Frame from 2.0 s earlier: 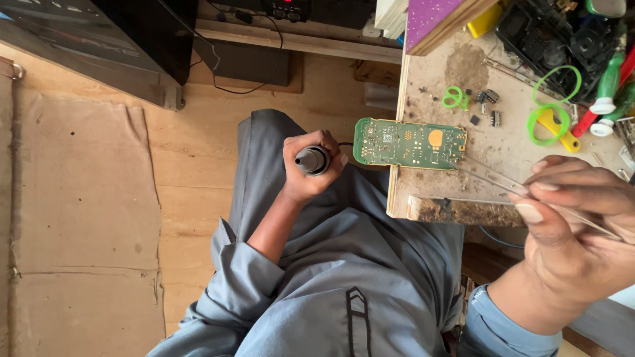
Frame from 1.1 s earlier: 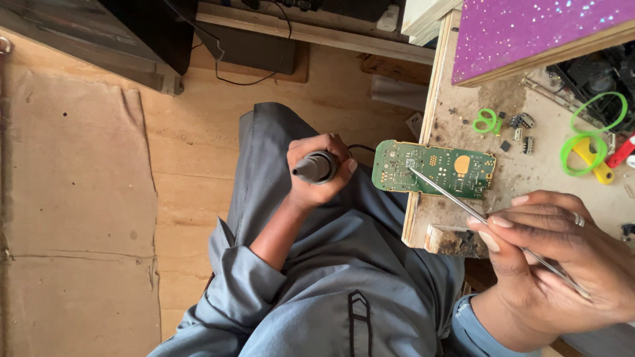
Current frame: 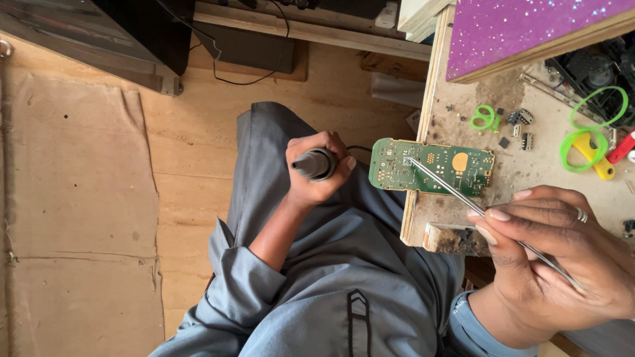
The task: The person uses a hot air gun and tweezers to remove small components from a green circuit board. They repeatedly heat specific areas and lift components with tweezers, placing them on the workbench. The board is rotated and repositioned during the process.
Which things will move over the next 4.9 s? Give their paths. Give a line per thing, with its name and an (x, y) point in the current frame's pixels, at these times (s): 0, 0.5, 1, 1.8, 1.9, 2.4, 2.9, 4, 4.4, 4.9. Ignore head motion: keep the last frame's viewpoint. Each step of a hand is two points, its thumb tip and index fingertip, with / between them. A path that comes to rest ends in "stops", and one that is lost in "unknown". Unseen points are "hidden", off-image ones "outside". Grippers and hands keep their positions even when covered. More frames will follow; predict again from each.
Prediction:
grey hot air gun: (314, 164) (355, 160) stops
left hand: (353, 158)/(338, 161) (368, 172)/(360, 158) (371, 176)/(365, 157) stops
right hand: (481, 214)/(502, 213) (485, 208)/(505, 213) (479, 207)/(499, 208) (475, 208)/(497, 206) (474, 206)/(496, 207) (475, 206)/(499, 209) (479, 206)/(500, 208) (473, 201)/(491, 203) (469, 201)/(491, 203) (478, 204)/(496, 203)

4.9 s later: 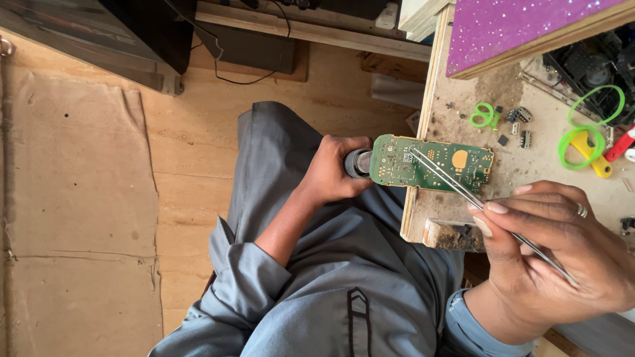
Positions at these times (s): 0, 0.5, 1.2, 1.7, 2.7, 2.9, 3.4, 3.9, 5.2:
long metal tweezers: (493, 216) (494, 215) (502, 212) (573, 230) (563, 217) (571, 216) (536, 213) (520, 207) (515, 208)
right hand: (478, 204)/(496, 203) (479, 201)/(499, 203) (489, 206)/(506, 201) (579, 233)/(592, 229) (555, 226)/(570, 212) (561, 223)/(576, 209) (522, 216)/(537, 205) (493, 200)/(514, 197) (481, 201)/(508, 195)

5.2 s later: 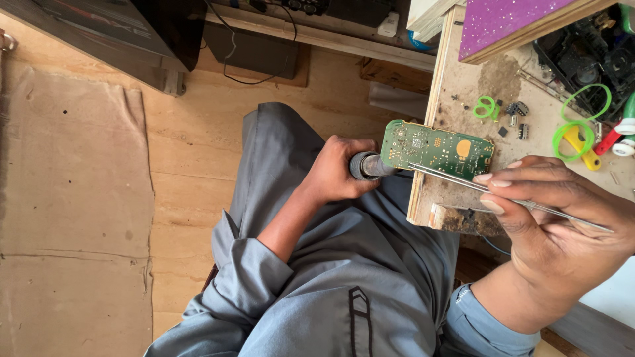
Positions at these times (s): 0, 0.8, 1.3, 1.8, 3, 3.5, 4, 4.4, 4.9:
long metal tweezers: (510, 196) (511, 197) (511, 197) (510, 196) (549, 192) (588, 170) (585, 169) (585, 170) (591, 173)
right hand: (479, 190)/(503, 185) (480, 189)/(504, 186) (480, 191)/(503, 186) (479, 190)/(502, 184) (540, 195)/(557, 196) (580, 179)/(602, 172) (564, 169)/(590, 163) (569, 177)/(592, 168) (586, 178)/(604, 176)

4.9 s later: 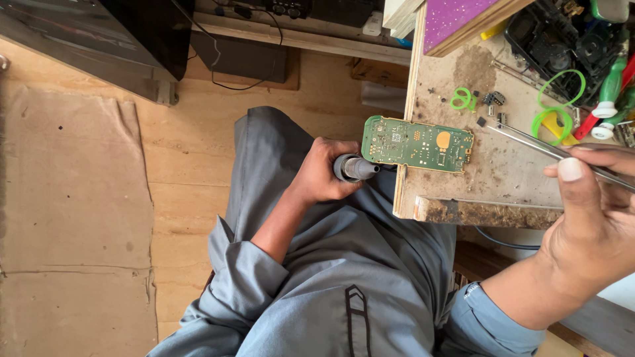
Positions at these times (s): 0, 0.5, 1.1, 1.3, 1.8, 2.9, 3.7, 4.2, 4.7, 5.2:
grey hot air gun: (355, 168) (352, 168) (350, 151) (353, 151) (355, 152) (353, 152) (353, 152) (352, 154) (352, 153) (347, 155)
long metal tweezers: (569, 159) (581, 161) (501, 158) (484, 157) stops
left hand: (361, 181)/(368, 160) (360, 180)/(362, 162) (360, 165)/(352, 154) stops
right hand: (564, 163)/(580, 161) (586, 179)/(593, 174) (489, 162)/(514, 156) (463, 160)/(486, 154) (455, 159)/(479, 155) (452, 155)/(475, 150) (458, 160)/(482, 153) (451, 156)/(476, 153) stops

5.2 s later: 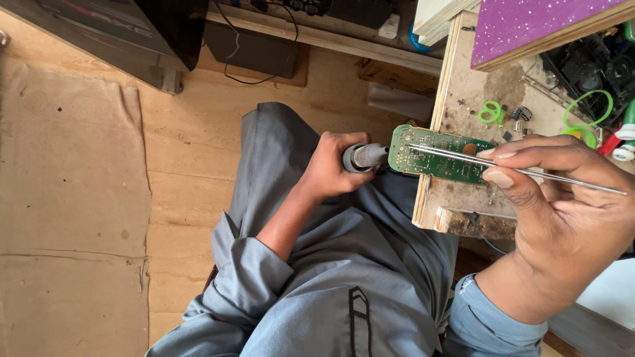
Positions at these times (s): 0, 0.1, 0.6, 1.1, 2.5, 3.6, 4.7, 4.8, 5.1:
grey hot air gun: (365, 157) (361, 156) (349, 150) (347, 151) (333, 150) (350, 144) (368, 148) stops
long metal tweezers: (517, 170) (517, 170) (518, 168) (563, 167) (613, 167) (534, 181) (507, 163) stops
left hand: (376, 170)/(371, 156) (375, 166)/(368, 156) (369, 155)/(354, 154) (369, 155)/(352, 156) (364, 152)/(348, 154) (367, 158)/(364, 142) (369, 166)/(363, 146) stops
right hand: (487, 164)/(509, 163) (486, 163)/(508, 162) (488, 162)/(509, 160) (549, 164)/(569, 170) (601, 184)/(608, 186) (523, 188)/(542, 183) (479, 162)/(504, 154) stops

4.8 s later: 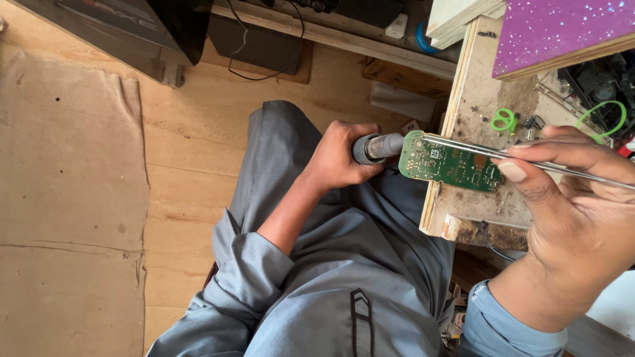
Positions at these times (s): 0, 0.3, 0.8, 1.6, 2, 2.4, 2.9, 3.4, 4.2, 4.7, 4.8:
grey hot air gun: (379, 147) (379, 147) (379, 147) (378, 147) (378, 147) (377, 148) (378, 147) (377, 148) (368, 151) (358, 150) (355, 152)
long metal tweezers: (530, 163) (529, 162) (530, 159) (530, 159) (530, 159) (530, 159) (527, 159) (536, 161) (591, 175) (605, 176) (609, 177)
left hand: (377, 167)/(376, 145) (379, 167)/(375, 146) (378, 167)/(376, 145) (382, 163)/(375, 148) (383, 163)/(376, 148) (386, 164)/(376, 150) (385, 164)/(376, 150) (383, 166)/(378, 150) (376, 165)/(375, 153) (374, 163)/(364, 157) (374, 161)/(360, 158)
right hand: (501, 163)/(527, 155) (499, 163)/(526, 153) (499, 159)/(525, 151) (497, 155)/(522, 150) (497, 154)/(522, 149) (497, 154)/(520, 147) (496, 154)/(518, 149) (513, 164)/(538, 155) (574, 174)/(599, 173) (581, 171)/(601, 170) (592, 171)/(608, 173)

